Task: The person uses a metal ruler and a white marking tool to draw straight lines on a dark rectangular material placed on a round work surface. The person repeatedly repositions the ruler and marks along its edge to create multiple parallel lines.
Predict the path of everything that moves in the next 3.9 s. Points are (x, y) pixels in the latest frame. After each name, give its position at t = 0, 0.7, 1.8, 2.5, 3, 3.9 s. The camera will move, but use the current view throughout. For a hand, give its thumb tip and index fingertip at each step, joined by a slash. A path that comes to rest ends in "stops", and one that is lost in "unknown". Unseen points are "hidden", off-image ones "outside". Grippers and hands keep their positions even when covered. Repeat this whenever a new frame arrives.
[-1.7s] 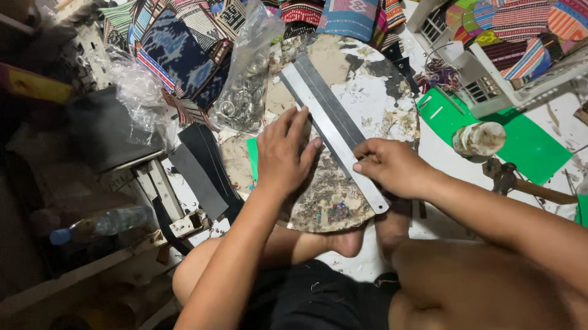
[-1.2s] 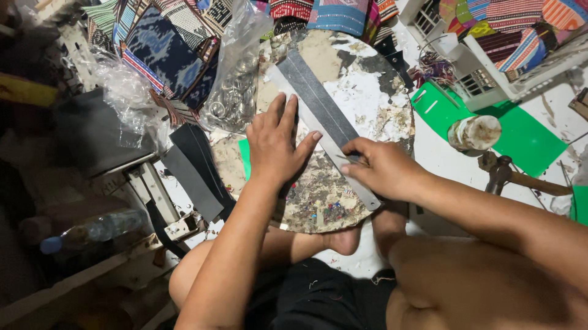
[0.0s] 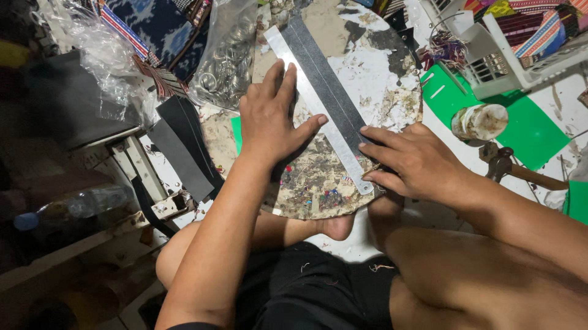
right hand: (366, 177)/(363, 149) (363, 195)/(355, 151) (361, 191)/(356, 147) (361, 189)/(356, 150) (360, 188)/(355, 150) (357, 167)/(358, 140)

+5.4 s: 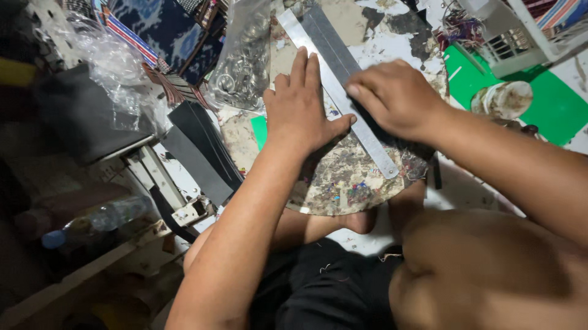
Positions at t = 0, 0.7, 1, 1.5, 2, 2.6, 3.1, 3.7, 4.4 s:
metal ruler: (338, 94) (338, 95) (337, 90) (393, 65) (429, 95) (427, 98) (428, 95) (430, 92) (457, 87)
dark rectangular strip with white lines: (338, 68) (338, 68) (338, 68) (349, 85) (360, 150) stops
left hand: (353, 118)/(311, 55) (352, 118)/(311, 57) (356, 122)/(316, 65) (356, 129)/(342, 76) (364, 194)/(360, 163) (364, 148)/(352, 112) (365, 147)/(349, 108) stops
right hand: (351, 91)/(348, 86) (401, 143)/(384, 129) (377, 154)/(373, 122) (453, 90)/(449, 86) (482, 81)/(507, 80) (480, 85)/(517, 94) (479, 81)/(511, 89) (478, 81)/(511, 85) (385, 74)/(375, 87)

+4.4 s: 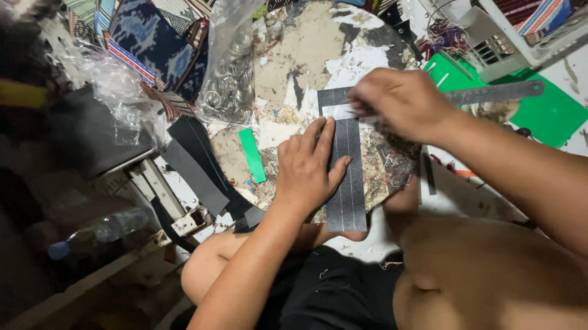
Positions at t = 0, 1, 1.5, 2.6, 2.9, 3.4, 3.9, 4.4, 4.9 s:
metal ruler: (432, 99) (426, 102) (430, 101) (422, 73) (410, 119) (414, 138) (415, 141) (416, 141) (426, 138)
dark rectangular strip with white lines: (344, 159) (343, 160) (343, 161) (333, 100) stops
left hand: (348, 159)/(332, 118) (347, 159)/(329, 119) (347, 159)/(330, 120) (354, 155)/(341, 106) (365, 209)/(349, 172) (371, 216)/(344, 171) stops
right hand: (361, 89)/(353, 101) (331, 105)/(331, 102) (333, 100)/(329, 99) (453, 73)/(468, 84) (434, 114)/(460, 118) (425, 134)/(456, 141) (426, 137)/(461, 143) (425, 138)/(466, 146) (453, 88)/(469, 100)

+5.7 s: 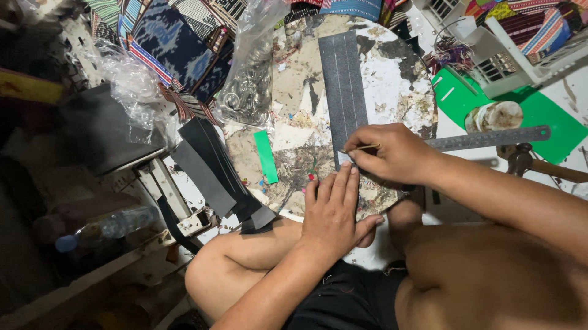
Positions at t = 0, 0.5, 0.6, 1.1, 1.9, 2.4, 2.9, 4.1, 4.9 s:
metal ruler: (443, 144) (442, 143) (443, 143) (444, 143) (487, 44) (508, 50) (460, 43) (348, 136) (346, 134)
dark rectangular strip with white lines: (345, 103) (345, 103) (345, 103) (345, 103) (348, 102) (340, 100) (338, 141) (333, 133) (331, 130)
thin marking pen refill: (361, 148) (360, 148) (360, 148) hidden hidden hidden hidden (394, 187) (418, 195)
left hand: (385, 220)/(354, 170) (383, 218)/(355, 170) (383, 220)/(355, 171) (385, 218)/(356, 170) (364, 168)/(373, 143) (363, 139)/(369, 137) (305, 109)/(286, 86) (341, 134)/(308, 96) (344, 136)/(307, 97)
right hand: (354, 152)/(348, 150) (352, 152)/(347, 149) (353, 151)/(347, 150) (387, 121)/(369, 121) (508, 95)/(520, 97) (511, 97)/(514, 92) (468, 114)/(468, 94) (379, 184)/(370, 151) (410, 202)/(388, 173)

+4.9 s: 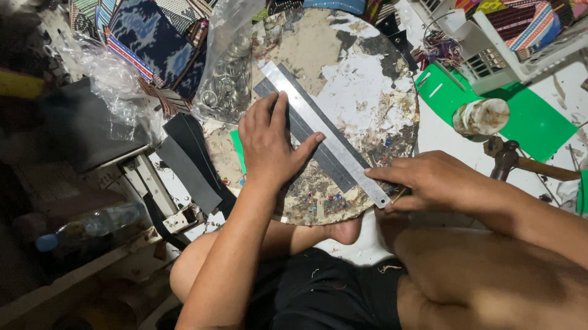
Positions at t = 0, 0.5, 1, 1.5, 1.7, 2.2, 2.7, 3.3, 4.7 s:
left hand: (323, 137)/(284, 95) (322, 133)/(284, 92) (322, 133)/(285, 93) (322, 134)/(285, 91) (323, 134)/(285, 92) (323, 133)/(285, 92) (322, 134)/(284, 92) (334, 147)/(283, 91) (337, 145)/(283, 89)
right hand: (390, 204)/(368, 174) (391, 206)/(371, 172) (391, 205)/(371, 172) (391, 205)/(371, 172) (392, 204)/(371, 172) (392, 205)/(372, 172) (392, 204)/(371, 172) (393, 205)/(371, 173) (290, 71)/(283, 64)

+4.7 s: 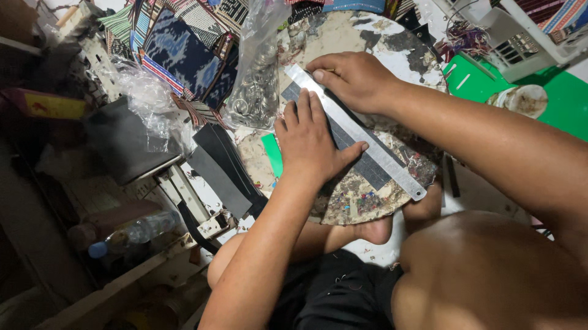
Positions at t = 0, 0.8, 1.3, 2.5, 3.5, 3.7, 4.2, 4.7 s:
metal ruler: (355, 131) (354, 131) (355, 132) (387, 69) (393, 61) (393, 62) (402, 74) (438, 26)
dark rectangular strip with white lines: (339, 131) (339, 131) (339, 131) (354, 143) (193, 222) (184, 216) (187, 224) (187, 224)
plain dark gray rectangular strip: (219, 182) (219, 182) (219, 182) (219, 182) (219, 182) (219, 182) (215, 175) (201, 181)
left hand: (365, 144)/(310, 92) (367, 148)/(311, 95) (367, 149)/(312, 100) (357, 130)/(312, 83) (196, 256)/(192, 262) (204, 231)/(196, 224) (240, 192)/(218, 191) (196, 194)/(190, 184)
right hand: (316, 74)/(308, 68) (415, 185)/(405, 176) (410, 157)/(407, 143) (433, 129)/(439, 104) (439, 112)/(445, 89) (440, 114)/(446, 90) (453, 113)/(458, 109) (478, 94)/(479, 88)

